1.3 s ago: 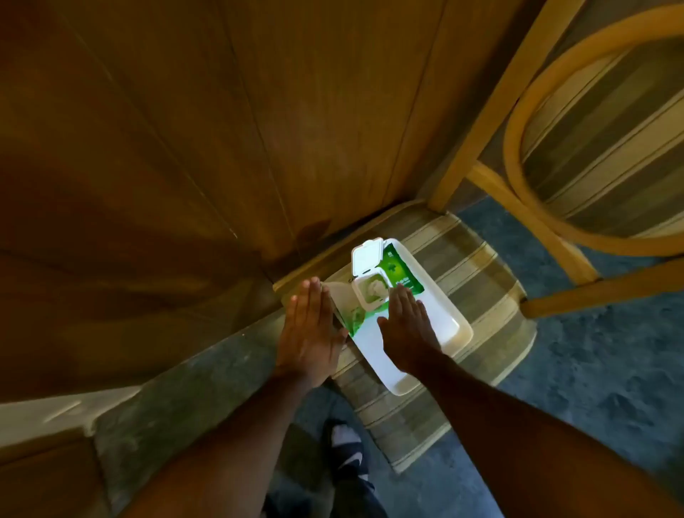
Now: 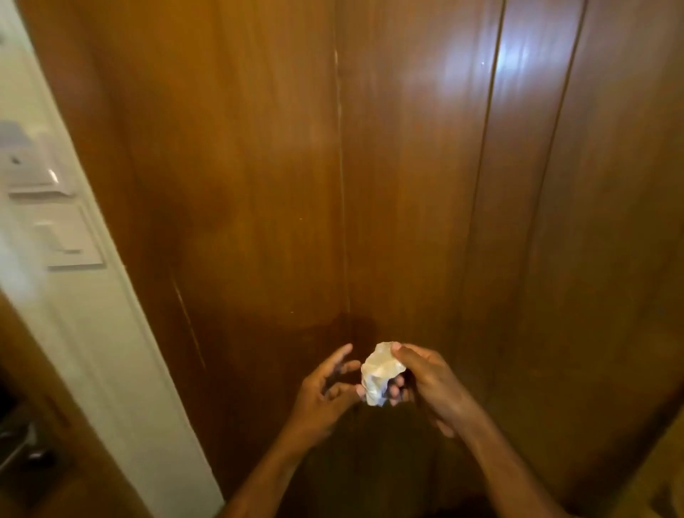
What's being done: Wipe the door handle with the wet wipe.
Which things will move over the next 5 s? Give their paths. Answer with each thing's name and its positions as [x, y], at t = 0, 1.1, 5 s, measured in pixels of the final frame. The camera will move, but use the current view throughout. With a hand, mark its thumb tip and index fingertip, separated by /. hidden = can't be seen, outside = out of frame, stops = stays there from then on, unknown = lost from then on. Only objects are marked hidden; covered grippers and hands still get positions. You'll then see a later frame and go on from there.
white wet wipe: [381, 372] [287, 418] [17, 446]
left hand: [364, 394]/[358, 356] [264, 423]/[268, 424] outside
right hand: [388, 345]/[373, 363] [268, 393]/[277, 351] [46, 408]/[41, 419]

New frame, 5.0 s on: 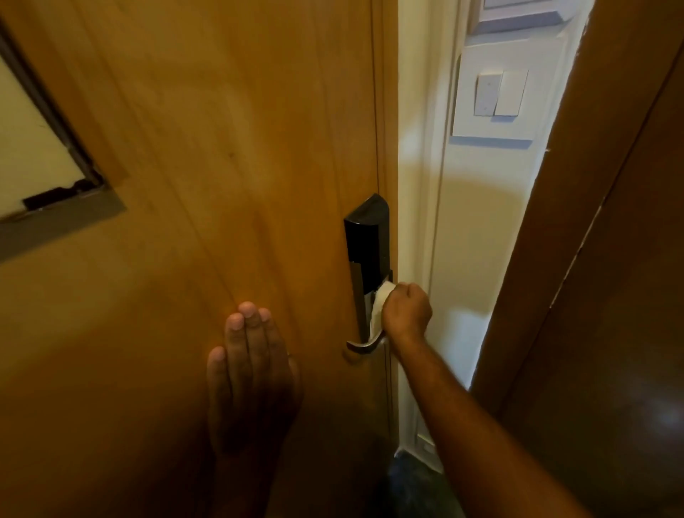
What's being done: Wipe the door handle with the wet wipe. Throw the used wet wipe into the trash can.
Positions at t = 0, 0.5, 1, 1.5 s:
white wet wipe: [379, 307] [533, 471] outside outside
left hand: [274, 347]/[241, 311] [385, 430]/[364, 403] outside outside
right hand: [403, 283]/[392, 290] [567, 483]/[547, 475] outside outside

